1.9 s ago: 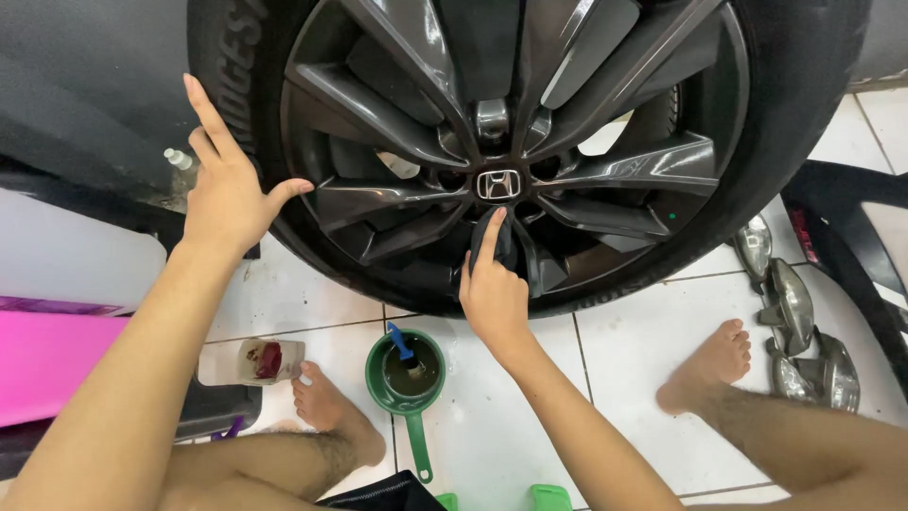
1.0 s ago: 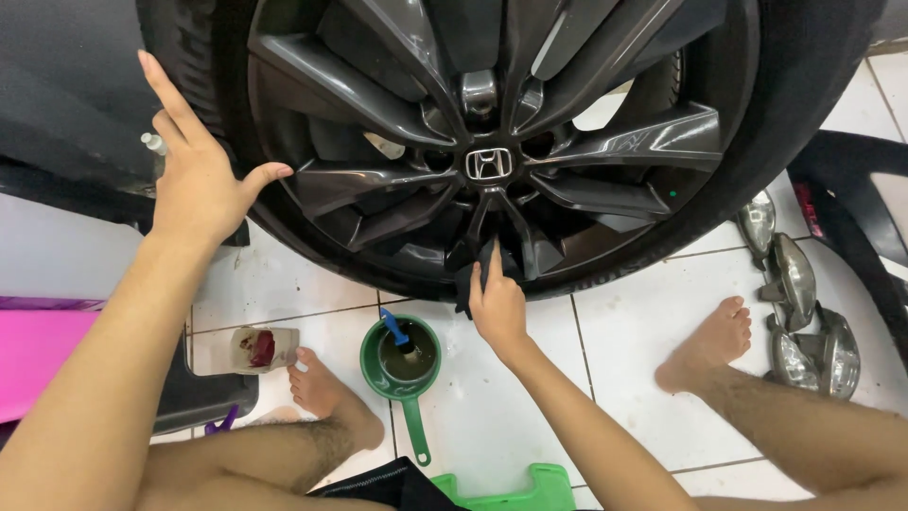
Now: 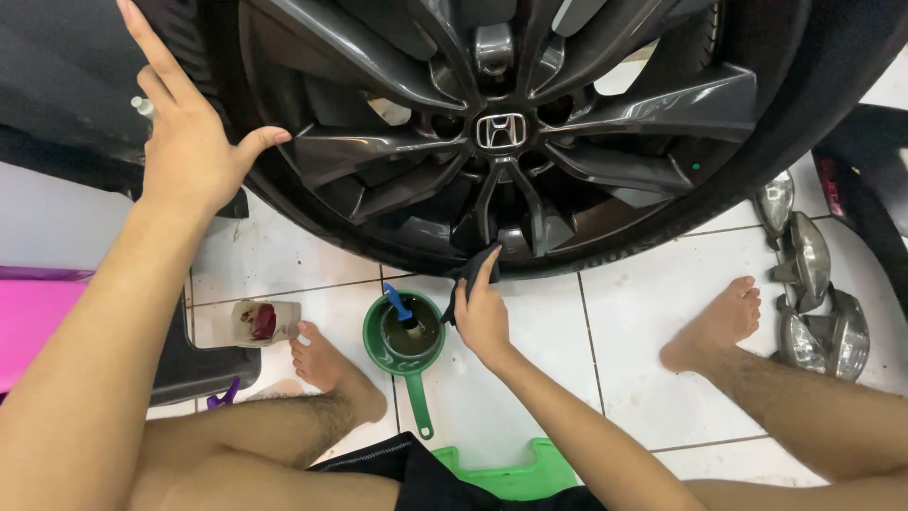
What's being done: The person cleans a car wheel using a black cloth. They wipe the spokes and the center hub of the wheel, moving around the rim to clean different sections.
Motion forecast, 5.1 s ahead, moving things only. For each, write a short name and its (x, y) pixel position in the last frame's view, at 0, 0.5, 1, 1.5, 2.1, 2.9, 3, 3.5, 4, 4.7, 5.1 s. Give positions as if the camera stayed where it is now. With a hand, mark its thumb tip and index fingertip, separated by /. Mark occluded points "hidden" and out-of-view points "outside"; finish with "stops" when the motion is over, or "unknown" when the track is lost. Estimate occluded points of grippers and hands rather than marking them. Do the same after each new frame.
black cloth: (470, 278) (461, 277) (459, 243) (441, 184) (459, 181) (489, 168) (476, 171) (478, 169) (487, 174) (495, 200) (487, 192)
right hand: (462, 282)/(501, 247) (466, 260)/(498, 232) (453, 227)/(500, 196) (427, 178)/(494, 144) (450, 198)/(504, 149) (479, 187)/(517, 114) (464, 209)/(483, 128) (462, 201)/(491, 130) (478, 206)/(507, 126) (485, 225)/(510, 150) (474, 224)/(502, 149)

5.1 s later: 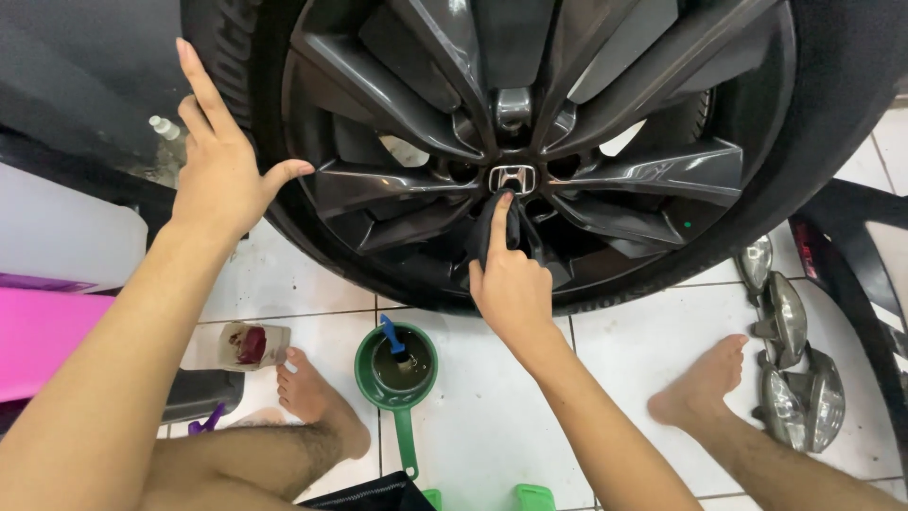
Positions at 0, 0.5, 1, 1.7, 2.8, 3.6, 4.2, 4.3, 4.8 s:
black cloth: (492, 234) (495, 242) (508, 234) (512, 212) (480, 252) (515, 191) (516, 168) (524, 157) (540, 115)
right hand: (477, 264)/(509, 196) (487, 267)/(514, 196) (508, 266)/(530, 187) (503, 248)/(530, 170) (487, 249)/(528, 198) (514, 209)/(556, 133) (517, 168)/(568, 105) (519, 152)/(580, 88) (538, 107)/(611, 17)

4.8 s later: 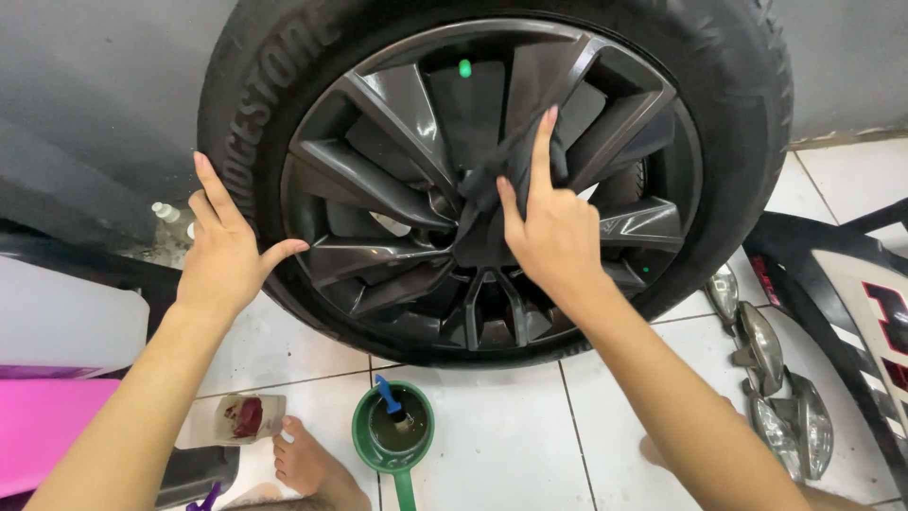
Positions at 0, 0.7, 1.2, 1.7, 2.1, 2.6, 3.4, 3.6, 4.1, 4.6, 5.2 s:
black cloth: (504, 189) (463, 237) (444, 196) (406, 131) (406, 139) (397, 115) (548, 168) (517, 237) (635, 153) (628, 182) (647, 166)
left hand: (302, 240)/(198, 160) (304, 239)/(197, 159) (304, 239)/(198, 158) (311, 242)/(200, 164) (306, 244)/(204, 163) (291, 248)/(202, 162) (291, 249)/(204, 167) (292, 248)/(208, 165) (293, 249)/(199, 167) (304, 230)/(185, 130) (316, 230)/(183, 137)
right hand: (501, 183)/(551, 112) (457, 255)/(469, 178) (432, 192)/(450, 133) (396, 175)/(402, 85) (400, 184)/(396, 90) (388, 136)/(400, 41) (562, 157)/(602, 84) (517, 234)/(534, 172) (636, 206)/(642, 109) (628, 220)/(636, 140) (669, 200)/(662, 110)

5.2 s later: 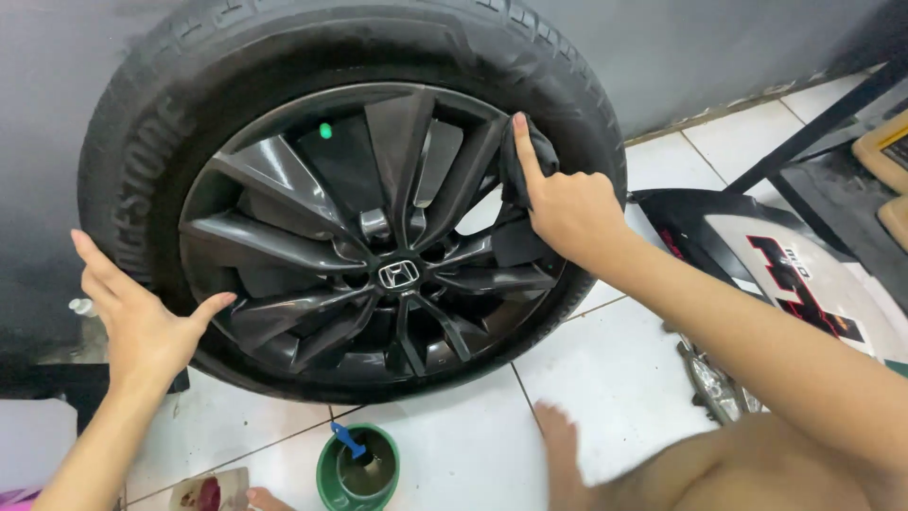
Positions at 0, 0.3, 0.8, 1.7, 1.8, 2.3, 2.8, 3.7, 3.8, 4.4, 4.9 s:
black cloth: (522, 177) (538, 172) (550, 197) (514, 261) (537, 261) (511, 263) (429, 319) (408, 250) (406, 251) (380, 263) (377, 251)
left hand: (231, 295)/(71, 237) (232, 293)/(74, 238) (194, 322)/(93, 260) (217, 336)/(112, 279) (219, 338)/(110, 282) (226, 340)/(116, 276) (235, 334)/(123, 272) (239, 331)/(127, 272) (239, 328)/(131, 272) (229, 337)/(131, 269) (228, 335)/(131, 270)
right hand: (549, 203)/(519, 129) (542, 210)/(532, 128) (556, 221)/(533, 172) (516, 286)/(501, 222) (533, 267)/(533, 197) (506, 262)/(514, 206) (423, 316)/(430, 252) (431, 272)/(408, 230) (436, 271)/(407, 240) (405, 269)/(386, 239) (382, 258)/(385, 230)

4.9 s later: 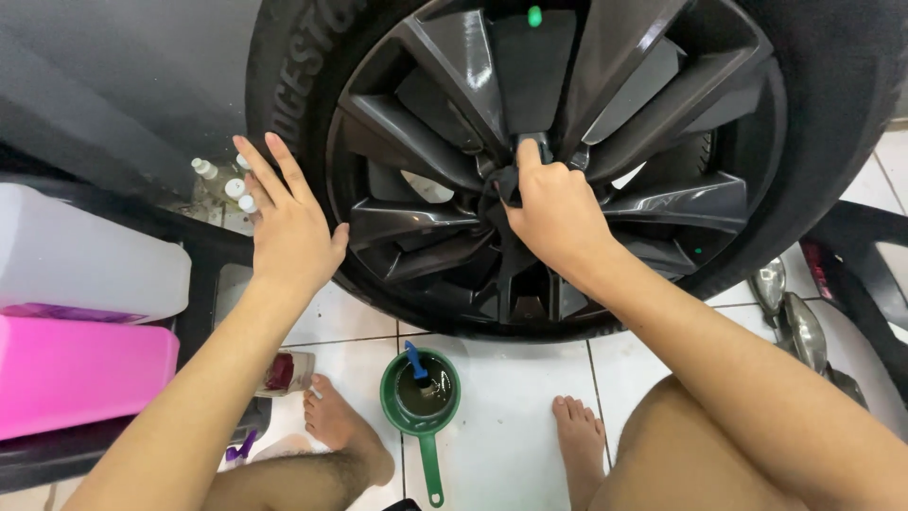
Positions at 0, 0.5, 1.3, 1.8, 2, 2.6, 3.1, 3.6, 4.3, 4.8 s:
black cloth: (511, 185) (506, 183) (441, 76) (367, 86) (389, 88) (391, 141) (383, 145) (369, 149) (445, 181) (435, 177)
right hand: (515, 194)/(527, 163) (506, 183)/(525, 162) (425, 74)/(447, 54) (376, 122)/(347, 97) (395, 138)/(378, 89) (416, 196)/(457, 194) (365, 158)/(391, 90) (355, 143)/(394, 94) (468, 197)/(446, 156) (457, 189)/(421, 151)

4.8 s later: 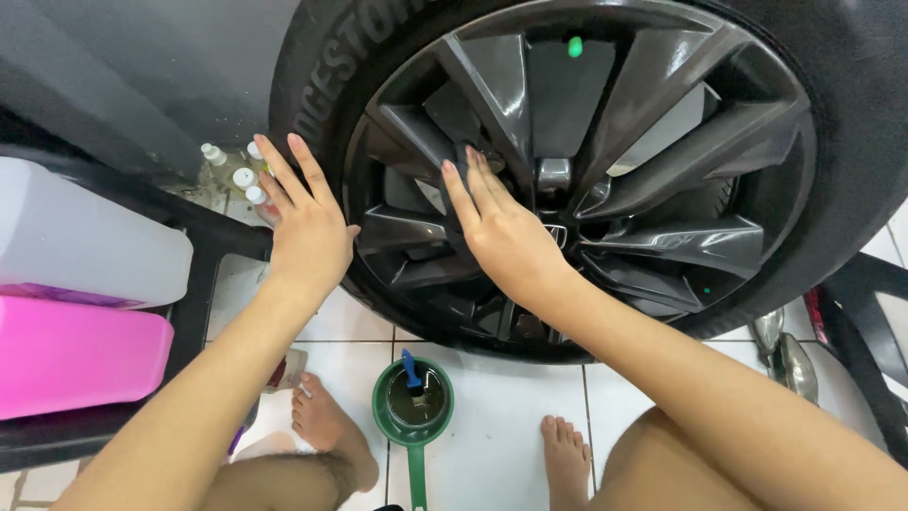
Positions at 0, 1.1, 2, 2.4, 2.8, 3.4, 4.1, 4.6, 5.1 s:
black cloth: (457, 192) (511, 228) (594, 231) (616, 187) (612, 197) (606, 194) (645, 159) (644, 159) (620, 186)
right hand: (476, 205)/(445, 164) (537, 268)/(504, 244) (623, 242)/(595, 207) (629, 176)/(635, 166) (586, 219)/(620, 178) (619, 229)/(613, 188) (652, 206)/(658, 154) (658, 198)/(660, 157) (622, 199)/(614, 181)

